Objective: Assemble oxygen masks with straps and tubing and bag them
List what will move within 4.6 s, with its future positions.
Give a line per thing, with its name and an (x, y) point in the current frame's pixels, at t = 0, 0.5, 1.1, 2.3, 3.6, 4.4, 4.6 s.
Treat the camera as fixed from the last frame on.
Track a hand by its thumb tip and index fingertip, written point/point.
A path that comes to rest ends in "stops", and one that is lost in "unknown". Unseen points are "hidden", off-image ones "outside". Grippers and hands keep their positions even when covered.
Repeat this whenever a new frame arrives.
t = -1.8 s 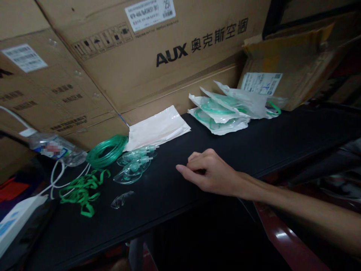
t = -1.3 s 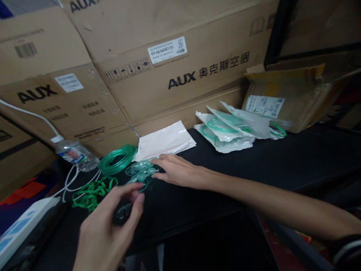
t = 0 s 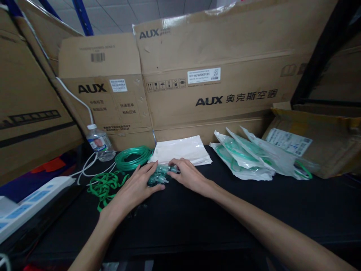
clear green oxygen mask: (165, 169) (166, 171) (166, 168) (178, 164) (159, 186) (206, 206) (218, 211)
left hand: (162, 185)/(160, 163) (161, 185)/(161, 163) (161, 185)/(163, 164) (143, 181)/(149, 175) (136, 179)/(138, 175) (131, 226)/(135, 205) (134, 221)/(137, 204)
right hand: (169, 173)/(168, 166) (171, 173)/(168, 168) (171, 167)/(165, 164) (179, 160)/(186, 160) (159, 190)/(163, 189) (188, 208)/(192, 206) (200, 207)/(201, 207)

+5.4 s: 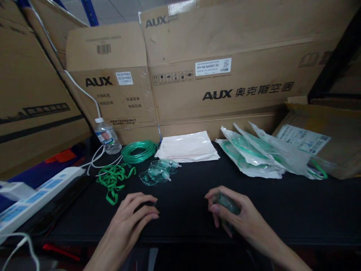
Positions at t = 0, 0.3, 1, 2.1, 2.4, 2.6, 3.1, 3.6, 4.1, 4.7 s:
clear green oxygen mask: (226, 205) (224, 207) (215, 205) (218, 209) (217, 210) (216, 211) (216, 214) (219, 216) (216, 215) (214, 212)
metal nose clip: hidden (170, 212) (184, 200) (204, 203) (202, 203) (201, 204) (201, 209) (202, 209) (201, 211) (200, 205)
left hand: (154, 213)/(158, 214) (172, 217)/(174, 202) (188, 205)/(192, 188) (202, 212)/(207, 197) (198, 210)/(208, 197) (199, 209)/(208, 199) (199, 210)/(209, 202) (199, 212)/(207, 204) (199, 218)/(204, 205) (199, 208)/(204, 201)
right hand: (208, 202)/(205, 201) (211, 200)/(206, 197) (215, 199)/(212, 198) (209, 208)/(205, 214) (210, 207)/(206, 216) (210, 209)/(207, 219) (210, 214)/(205, 221) (211, 224)/(208, 220) (206, 221)/(203, 220) (206, 217)/(201, 212)

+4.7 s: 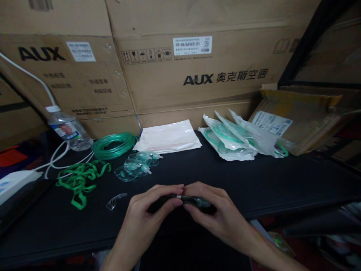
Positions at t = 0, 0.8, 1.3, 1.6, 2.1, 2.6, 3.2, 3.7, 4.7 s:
clear green oxygen mask: (193, 202) (181, 194) (180, 194) (177, 192) (172, 192) (170, 188) (170, 187) (170, 185) (168, 190)
metal nose clip: (179, 196) (175, 185) (174, 184) (171, 180) (169, 181) (168, 177) (167, 176) (168, 180) (165, 182)
left hand: (178, 199)/(183, 191) (176, 185)/(178, 177) (175, 188)/(173, 178) (171, 184)/(171, 174) (166, 179)/(168, 175) (164, 179)/(164, 175) (162, 180)/(162, 175) (164, 183)/(163, 177) (161, 186)/(159, 180)
right hand: (185, 208)/(179, 203) (187, 204)/(173, 193) (184, 189)/(183, 192) (180, 186)/(177, 188) (176, 191)/(170, 184) (170, 184)/(167, 182) (171, 181)/(167, 184) (172, 184)/(166, 181) (169, 188)/(163, 184)

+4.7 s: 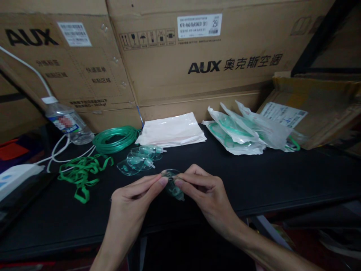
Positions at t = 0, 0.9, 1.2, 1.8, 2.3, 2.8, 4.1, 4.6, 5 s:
clear green oxygen mask: (174, 185) (185, 198) (187, 188) (184, 186) (182, 187) (184, 189) (223, 177) (225, 176) (223, 174)
metal nose clip: (170, 176) (172, 187) (177, 181) (174, 182) (176, 186) (178, 187) (218, 171) (221, 172) (221, 168)
green elastic strap: hidden hidden hidden hidden (88, 170) (68, 139) (186, 177) (183, 179) (186, 173)
left hand: (166, 181)/(164, 174) (172, 190)/(174, 199) (176, 182)/(175, 202) (180, 182)/(186, 187) (105, 164)/(102, 164) (50, 100)/(51, 104) (183, 164)/(186, 161) (168, 182)/(172, 178) (203, 187)/(195, 188)
right hand: (176, 183)/(169, 179) (178, 183)/(179, 190) (193, 164)/(183, 176) (187, 187)/(181, 177) (183, 190)/(178, 183) (185, 192)/(178, 184) (225, 176)/(215, 171) (229, 170)/(216, 168) (228, 168)/(215, 167)

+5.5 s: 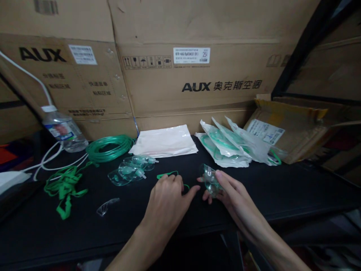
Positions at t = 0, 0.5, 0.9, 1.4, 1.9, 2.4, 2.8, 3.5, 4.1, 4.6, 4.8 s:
clear green oxygen mask: (211, 181) (205, 179) (199, 184) (199, 186) (193, 185) (189, 184) (189, 188) (190, 194) (188, 193) (195, 194) (194, 197)
metal nose clip: (212, 174) hidden hidden hidden hidden hidden hidden hidden hidden (194, 187) (194, 190)
green elastic strap: (174, 178) (175, 174) (181, 173) (179, 174) (175, 176) (176, 176) (180, 178) (181, 183) (181, 181) (182, 179) (183, 185)
left hand: (193, 188)/(183, 192) (187, 189)/(195, 186) (187, 190)/(192, 197) (189, 191)/(194, 200) (191, 197)/(196, 192) (189, 197)/(194, 193) (188, 200)/(192, 185) (183, 199)/(188, 191) (182, 199)/(187, 191) (190, 209)/(188, 195) (178, 193)/(179, 188)
right hand: (214, 172)/(205, 182) (209, 174)/(199, 173) (199, 184)/(191, 177) (197, 189)/(190, 182) (192, 198)/(189, 186) (197, 195)/(193, 195) (197, 195)/(193, 196) (211, 189)/(209, 193) (215, 186)/(213, 191) (197, 206)/(193, 184) (196, 208)/(193, 188)

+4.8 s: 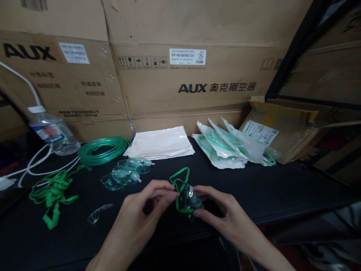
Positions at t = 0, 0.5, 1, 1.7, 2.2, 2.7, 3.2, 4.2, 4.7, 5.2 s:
clear green oxygen mask: (191, 200) (194, 205) (199, 198) (207, 182) (206, 181) (194, 172) (192, 180) (188, 187) stops
metal nose clip: (191, 193) (199, 203) (204, 198) hidden hidden hidden hidden hidden hidden hidden
green elastic strap: (180, 188) (179, 191) (177, 192) (184, 182) (183, 191) (181, 181) (181, 181) (186, 170) (183, 181) (184, 181)
left hand: (174, 197)/(175, 191) (178, 177)/(182, 177) (173, 177)/(175, 181) (173, 194)/(173, 192) (174, 180)/(175, 183) (175, 167)/(178, 167) (176, 170)/(178, 171) (186, 187)/(188, 175) (185, 194)/(190, 183) (180, 193)/(186, 184)
right hand: (193, 212)/(189, 191) (198, 217)/(196, 200) (201, 214)/(201, 195) (213, 183)/(210, 177) (211, 184)/(211, 175) (198, 181)/(193, 167) (194, 189)/(190, 173) (196, 189)/(189, 178) (191, 187)/(186, 187) (202, 185)/(198, 188)

